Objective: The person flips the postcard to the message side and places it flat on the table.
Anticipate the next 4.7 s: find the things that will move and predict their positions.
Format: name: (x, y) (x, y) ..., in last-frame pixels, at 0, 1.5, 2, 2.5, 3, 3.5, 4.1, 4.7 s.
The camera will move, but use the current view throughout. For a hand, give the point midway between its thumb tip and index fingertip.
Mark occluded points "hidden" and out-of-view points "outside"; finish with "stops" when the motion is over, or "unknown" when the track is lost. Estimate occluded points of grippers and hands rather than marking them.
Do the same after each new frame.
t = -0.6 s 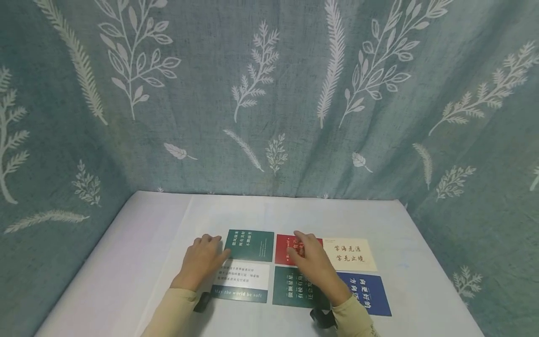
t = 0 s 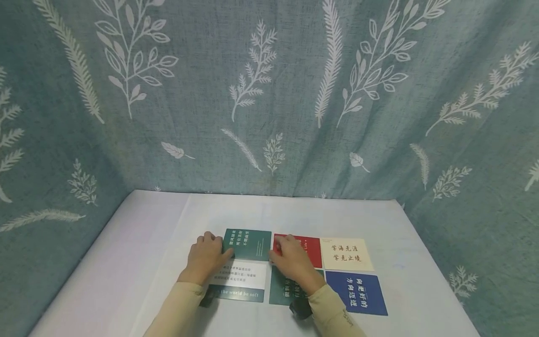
left hand: (218, 246) (215, 235) (216, 237) (216, 236) (218, 236) (217, 236) (213, 236) (215, 230)
right hand: (264, 245) (267, 233) (269, 237) (269, 235) (269, 235) (270, 235) (267, 239) (265, 236)

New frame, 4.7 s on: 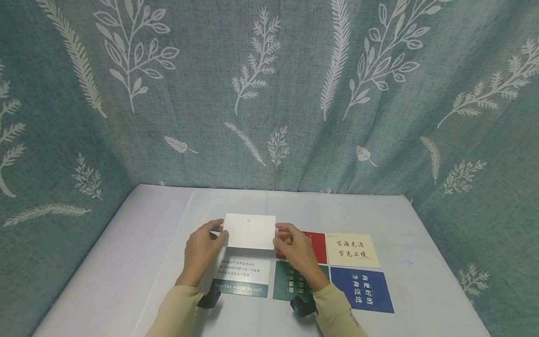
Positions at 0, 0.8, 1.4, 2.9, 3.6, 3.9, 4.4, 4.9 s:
left hand: (218, 226) (223, 235) (223, 238) (212, 271) (216, 275) (215, 276) (212, 270) (212, 268)
right hand: (269, 232) (267, 240) (268, 242) (262, 273) (260, 276) (261, 273) (263, 271) (264, 265)

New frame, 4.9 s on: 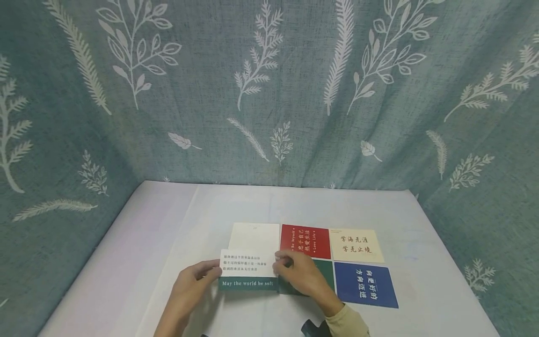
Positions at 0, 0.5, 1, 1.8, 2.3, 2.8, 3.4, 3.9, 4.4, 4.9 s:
white postcard with teal stripe: (248, 270) (251, 267) (255, 271) (258, 265) (258, 264) (258, 264) (257, 262) (259, 264) (257, 266) (253, 258)
left hand: (216, 263) (218, 262) (221, 268) (222, 263) (224, 263) (225, 262) (225, 264) (225, 264) (223, 260) (215, 249)
right hand: (267, 260) (273, 259) (275, 264) (276, 261) (277, 262) (278, 262) (278, 260) (282, 256) (277, 260) (274, 255)

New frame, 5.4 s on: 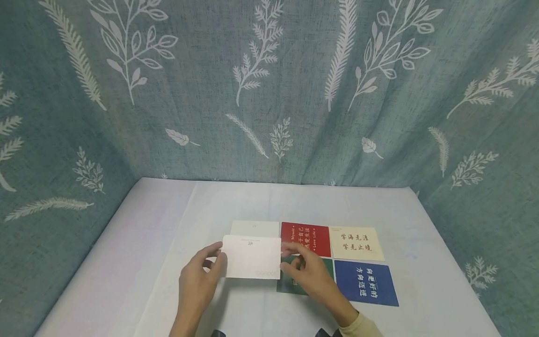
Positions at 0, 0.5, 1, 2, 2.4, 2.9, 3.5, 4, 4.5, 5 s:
white postcard with teal stripe: (251, 256) (251, 259) (249, 268) (249, 270) (230, 267) stops
left hand: (215, 248) (218, 253) (219, 261) (218, 263) (219, 262) (224, 252) (258, 237) (274, 236) (279, 238) (280, 240)
right hand: (274, 255) (273, 256) (270, 264) (269, 266) (269, 266) (291, 253) (326, 248) (330, 245) (324, 243) (319, 243)

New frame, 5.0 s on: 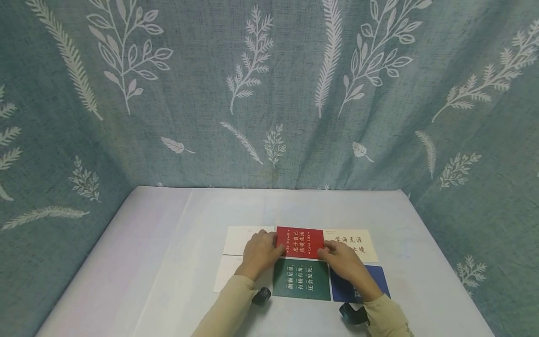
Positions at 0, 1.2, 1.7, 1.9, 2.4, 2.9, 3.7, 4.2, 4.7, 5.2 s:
left hand: (275, 243) (271, 237) (271, 236) (271, 238) (270, 242) (268, 241) (272, 240) (268, 235) (270, 233) (266, 227)
right hand: (314, 246) (316, 246) (317, 245) (318, 243) (322, 244) (320, 242) (321, 240) (321, 236) stops

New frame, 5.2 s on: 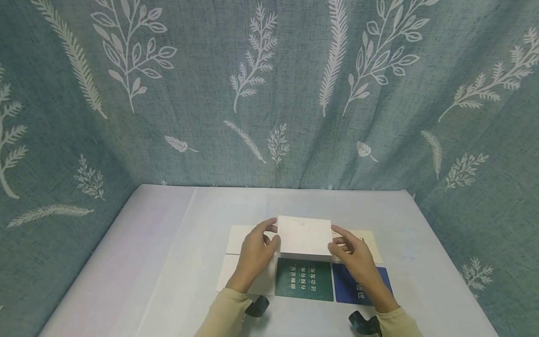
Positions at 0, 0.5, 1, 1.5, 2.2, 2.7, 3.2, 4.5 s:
left hand: (269, 226) (270, 225) (271, 228) (272, 234) (271, 238) (271, 237) (268, 243) (271, 267)
right hand: (323, 233) (322, 232) (321, 234) (321, 240) (320, 244) (321, 244) (329, 247) (322, 271)

